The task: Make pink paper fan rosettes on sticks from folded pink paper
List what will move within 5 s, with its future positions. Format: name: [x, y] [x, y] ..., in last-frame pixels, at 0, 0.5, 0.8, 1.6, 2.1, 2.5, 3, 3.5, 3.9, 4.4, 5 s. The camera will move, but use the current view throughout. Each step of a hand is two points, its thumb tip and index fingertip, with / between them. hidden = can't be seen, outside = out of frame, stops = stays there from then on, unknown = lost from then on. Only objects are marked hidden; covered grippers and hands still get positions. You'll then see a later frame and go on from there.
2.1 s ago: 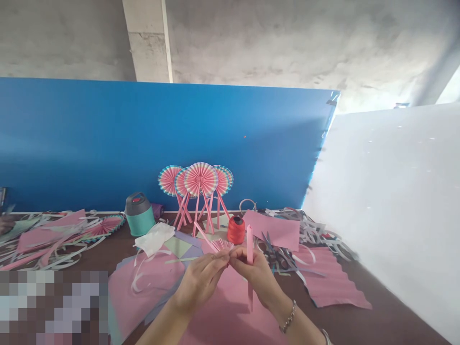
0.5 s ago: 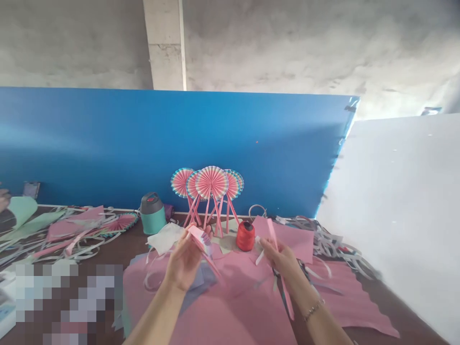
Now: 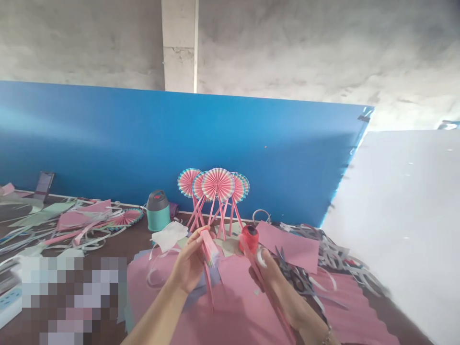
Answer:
pink pleated paper fan: [209, 248] [215, 254] [224, 271] [219, 264] [225, 248] [230, 260] [230, 261] [226, 259] [221, 260] [220, 258] [226, 257]
pink paper stick: [270, 292] [251, 268] [250, 270] [249, 275] [263, 280] [259, 290] [259, 293] [253, 299] [245, 304] [250, 308] [272, 284]
left hand: [203, 237]/[206, 229] [211, 241]/[217, 237] [220, 252]/[230, 250] [216, 248]/[226, 243] [218, 247]/[222, 236] [221, 253]/[229, 244] [223, 254]/[231, 249] [228, 260]/[234, 247] [223, 256]/[229, 266] [219, 242]/[221, 254] [221, 240]/[227, 239]
right hand: [265, 253]/[248, 260] [243, 263]/[241, 272] [241, 263]/[239, 277] [244, 263]/[242, 283] [254, 261]/[252, 270] [246, 273]/[245, 282] [243, 273]/[243, 283] [238, 274]/[242, 289] [232, 278]/[231, 280] [231, 278]/[232, 277] [253, 268]/[241, 259]

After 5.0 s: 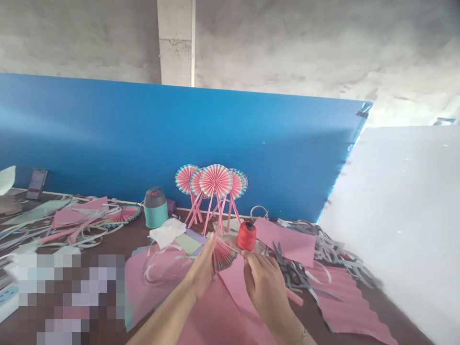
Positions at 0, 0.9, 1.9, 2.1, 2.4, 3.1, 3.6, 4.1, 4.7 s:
pink pleated paper fan: [224, 253] [242, 267] [229, 237] [231, 240] [232, 241] [230, 240] [231, 244] [229, 244] [223, 244]
pink paper stick: [270, 278] [282, 247] [278, 259] [281, 258] [281, 259] [288, 262] [279, 245] [275, 267] [250, 302]
left hand: [219, 236]/[225, 234] [222, 277]/[232, 281] [224, 258]/[225, 272] [226, 259]/[233, 272] [226, 263]/[230, 274] [224, 259]/[228, 258] [224, 264]/[235, 260] [223, 261]/[232, 260] [228, 263]/[225, 253]
right hand: [251, 263]/[239, 254] [270, 249]/[260, 243] [254, 252]/[253, 248] [253, 252]/[254, 245] [251, 250]/[253, 246] [257, 255]/[249, 254] [259, 253]/[253, 252] [253, 256]/[248, 256] [240, 262]/[236, 255]

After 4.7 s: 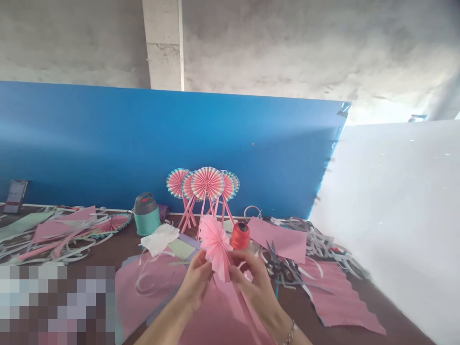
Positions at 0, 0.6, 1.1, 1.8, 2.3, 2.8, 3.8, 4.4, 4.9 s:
pink pleated paper fan: [216, 247] [232, 235] [208, 233] [202, 231] [200, 232] [209, 227] [245, 241] stops
pink paper stick: [243, 304] [252, 297] [230, 293] [224, 276] [224, 278] [228, 272] [225, 285] [228, 286] [225, 306]
left hand: [221, 266]/[217, 256] [222, 259]/[229, 251] unknown
right hand: [232, 264]/[229, 258] [239, 267]/[241, 257] [225, 271]/[224, 274] [224, 272]/[222, 287] [220, 280]/[216, 276] [225, 274]/[221, 283] [242, 256]/[244, 268] [250, 252]/[257, 268] [246, 253]/[247, 265]

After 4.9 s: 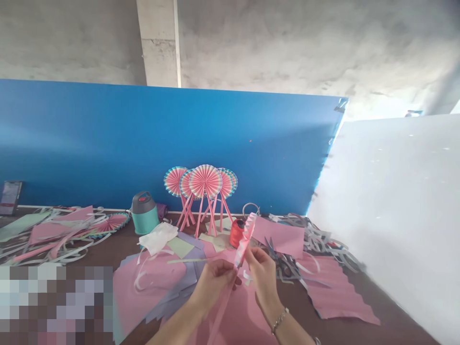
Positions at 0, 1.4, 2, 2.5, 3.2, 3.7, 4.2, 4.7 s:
pink pleated paper fan: [245, 241] [189, 207] [194, 207] [181, 205] [195, 207] [196, 208] [185, 206] [220, 218]
pink paper stick: [224, 302] [204, 265] [201, 265] [196, 261] [203, 265] [204, 267] [198, 262] [209, 286]
black-handled scissors: [272, 255] [272, 255] [271, 253] [256, 266] [218, 298] [219, 299] [232, 271] [233, 274]
left hand: [240, 269]/[237, 274] [200, 239]/[198, 240] [200, 242]/[199, 241] [192, 237]/[190, 237] [204, 239]/[201, 242] [205, 240]/[203, 244] [196, 237]/[195, 237] [213, 258]/[215, 259]
right hand: [244, 249]/[245, 262] [252, 255]/[257, 269] [278, 261]/[277, 260] unknown

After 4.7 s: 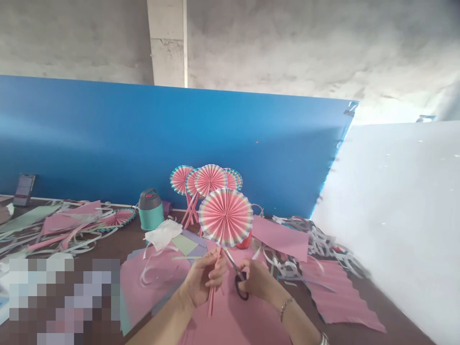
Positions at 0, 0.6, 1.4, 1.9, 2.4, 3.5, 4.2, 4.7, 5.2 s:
pink pleated paper fan: [226, 218] [247, 233] [220, 251] [220, 252] [218, 253] [218, 252] [216, 253] [214, 254] [212, 256]
pink paper stick: [214, 283] [230, 291] [239, 310] [241, 310] [242, 309] [245, 305] [247, 304] stops
left hand: [218, 256]/[220, 257] [236, 272]/[239, 277] [199, 230]/[196, 238] [201, 235]/[200, 228] [200, 241]/[203, 226] [200, 241]/[198, 223] [202, 234]/[199, 225] [201, 232]/[195, 218] [201, 233]/[198, 217]
right hand: [242, 288]/[239, 275] [237, 258]/[232, 272] [224, 287]/[227, 291] [225, 286]/[230, 292] [226, 288]/[229, 290] [228, 284]/[232, 289] [228, 285]/[231, 293] [230, 283]/[239, 299] [229, 286]/[237, 298]

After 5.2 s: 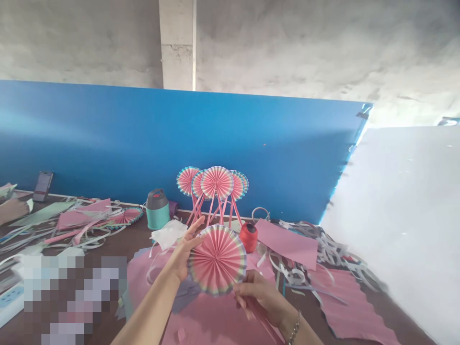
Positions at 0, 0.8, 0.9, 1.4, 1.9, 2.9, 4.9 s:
pink pleated paper fan: [217, 259] [221, 254] [228, 245] [241, 238] [238, 236] [238, 234] [215, 226]
pink paper stick: [255, 310] [255, 307] [253, 302] [252, 301] [256, 298] [259, 295] [234, 292]
left hand: [206, 235]/[203, 219] [202, 228]/[207, 227] [199, 226]/[209, 225] [222, 245]/[222, 246] [234, 259]/[231, 251] [221, 244]/[223, 239] [224, 253]/[228, 261]
right hand: [234, 290]/[241, 303] [234, 282]/[238, 293] [236, 274]/[241, 286] [240, 264]/[241, 274] [241, 262]/[245, 272] [245, 266]/[252, 273] [232, 277]/[226, 285]

